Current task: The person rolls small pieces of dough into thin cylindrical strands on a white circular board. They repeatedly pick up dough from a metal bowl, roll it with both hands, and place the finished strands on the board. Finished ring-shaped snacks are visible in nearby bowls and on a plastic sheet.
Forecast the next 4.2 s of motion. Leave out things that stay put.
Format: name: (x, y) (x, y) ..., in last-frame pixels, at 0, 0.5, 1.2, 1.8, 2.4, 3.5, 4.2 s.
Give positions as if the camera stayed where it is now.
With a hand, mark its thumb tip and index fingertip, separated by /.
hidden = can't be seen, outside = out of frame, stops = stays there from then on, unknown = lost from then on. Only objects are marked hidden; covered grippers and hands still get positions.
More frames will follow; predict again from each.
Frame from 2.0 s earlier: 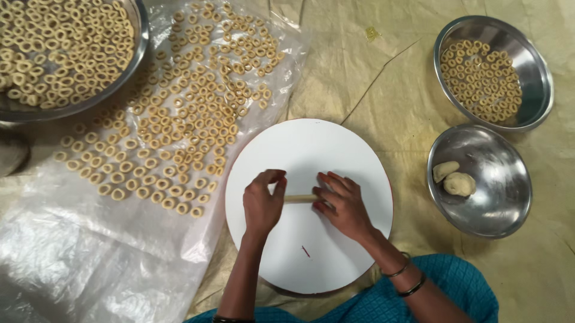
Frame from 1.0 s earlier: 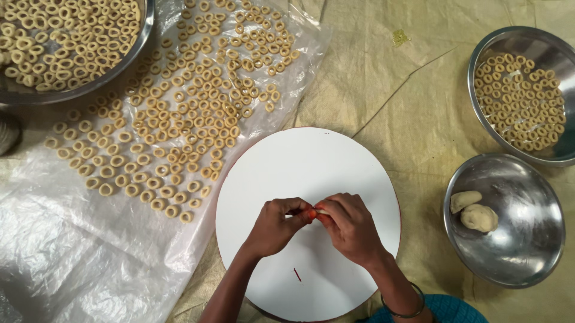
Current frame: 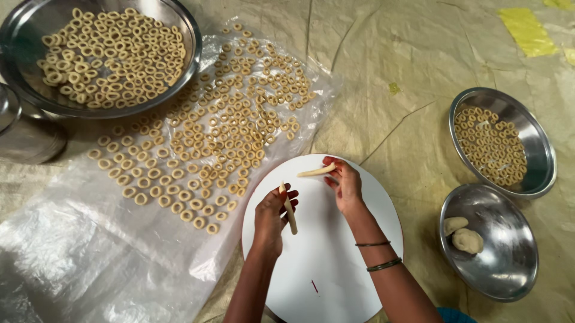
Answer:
long dough strand: (289, 211) (302, 209) (332, 230) (335, 214) (329, 227) (334, 218) (326, 253)
left hand: (282, 190)/(292, 187) (293, 195)/(296, 185) (265, 195)/(274, 185) (269, 195)/(276, 185) (267, 196)/(277, 188) (267, 195)/(277, 187) (259, 190)/(270, 184)
right hand: (337, 162)/(329, 160) (328, 193)/(321, 186) (347, 227)/(358, 210) (336, 191)/(349, 170) (325, 212)/(338, 190) (325, 187)/(341, 169) (293, 259)/(308, 230)

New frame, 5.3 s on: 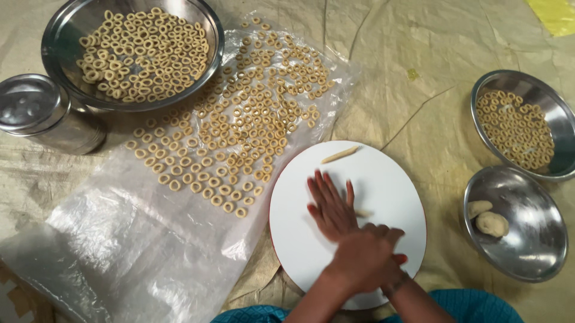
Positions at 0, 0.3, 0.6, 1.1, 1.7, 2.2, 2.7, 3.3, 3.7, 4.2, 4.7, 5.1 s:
long dough strand: (349, 212) (339, 197) (348, 239) (334, 193) (338, 238) (327, 193) (328, 236) (334, 190) (336, 235) (341, 185) (345, 235) (350, 188)
left hand: (403, 260)/(396, 237) (357, 214)/(354, 194) (351, 216)/(347, 195) (302, 172)/(295, 160) (296, 172)/(291, 160) (294, 171)/(290, 160) (296, 172)/(292, 162) stops
right hand: (310, 205)/(312, 178) (309, 170)/(320, 145) (307, 256)/(310, 234) (302, 168)/(311, 143) (298, 260)/(305, 228) (311, 157)/(312, 135) (319, 255)/(335, 223) (333, 164)/(349, 142) (337, 247)/(349, 219) (350, 152)/(364, 135) (351, 240)/(363, 215) (361, 155)/(373, 139)

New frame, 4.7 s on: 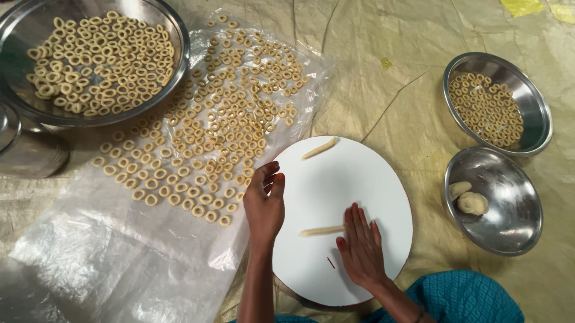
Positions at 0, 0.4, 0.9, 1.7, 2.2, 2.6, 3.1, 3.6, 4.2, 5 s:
long dough strand: (334, 230) (336, 182) (341, 230) (346, 184) (349, 222) (344, 186) (347, 221) (335, 193) (332, 197) (336, 223)
right hand: (341, 235)/(350, 208) (343, 147)/(354, 130) (350, 231)/(358, 206) (325, 151)/(342, 131) (317, 238)/(323, 208) (306, 158)/(316, 135) (309, 243)/(311, 211) (288, 184)/(292, 155) (289, 190)/(289, 162) (288, 250)/(291, 221)

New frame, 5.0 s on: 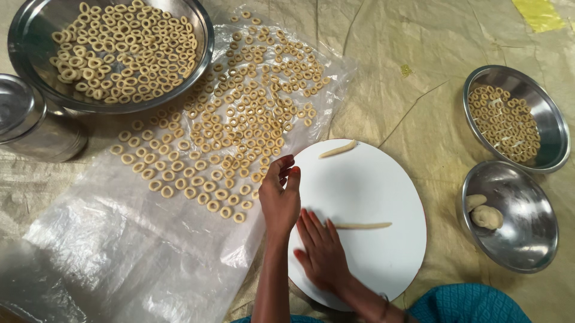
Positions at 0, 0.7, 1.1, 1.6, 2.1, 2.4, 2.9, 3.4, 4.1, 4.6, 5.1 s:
long dough strand: (346, 226) (340, 212) (341, 221) (340, 206) (342, 222) (339, 203) (341, 239) (339, 204) (340, 195) (345, 239) (347, 197)
right hand: (296, 250)/(301, 220) (311, 205)/(316, 177) (314, 218)/(322, 189) (315, 189)/(326, 161) (319, 216)/(330, 189) (339, 168)/(348, 144) (347, 236)/(352, 208) (353, 170)/(362, 150) (359, 160)/(369, 141) (368, 227)/(377, 202) (325, 166)/(333, 142)

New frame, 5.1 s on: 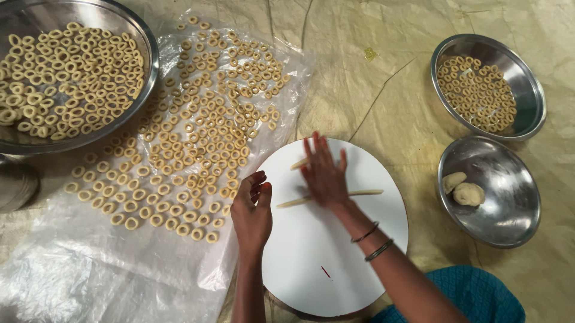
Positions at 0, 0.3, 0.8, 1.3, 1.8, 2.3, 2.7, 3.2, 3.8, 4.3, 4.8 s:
long dough strand: (330, 196) (336, 224) (329, 191) (340, 228) (329, 201) (340, 231) (327, 196) (336, 227) (330, 205) (322, 213) (320, 211)
left hand: (266, 185)/(260, 175) (264, 185)/(258, 174) (261, 182)/(254, 171) (259, 182)/(254, 171) (258, 182)/(254, 170) (256, 183)/(251, 170) (253, 183)/(246, 170) (249, 182)/(243, 171) (245, 181)/(240, 170) (245, 185)/(239, 174) (283, 204)/(257, 185)
right hand: (303, 167)/(307, 140) (304, 248)/(299, 217) (283, 174)/(289, 145) (299, 261)/(298, 228) (268, 186)/(265, 157) (282, 259)/(278, 225) (265, 185)/(255, 159) (272, 250)/(266, 221) (268, 206)/(261, 176) (367, 214)/(387, 200) (357, 213)/(374, 197)

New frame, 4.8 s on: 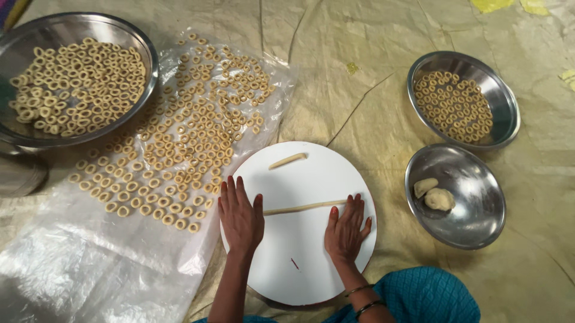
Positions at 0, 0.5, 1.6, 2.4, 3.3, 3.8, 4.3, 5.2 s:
long dough strand: (301, 207) (300, 203) (302, 208) (301, 195) (299, 198) (293, 183) (298, 208) (298, 198)
left hand: (259, 195)/(236, 177) (262, 201)/(225, 185) (303, 200)/(276, 174) (298, 176)/(270, 152) (292, 190)/(271, 163) (283, 154)/(255, 135) (296, 206)/(274, 178) (321, 210)/(300, 180)

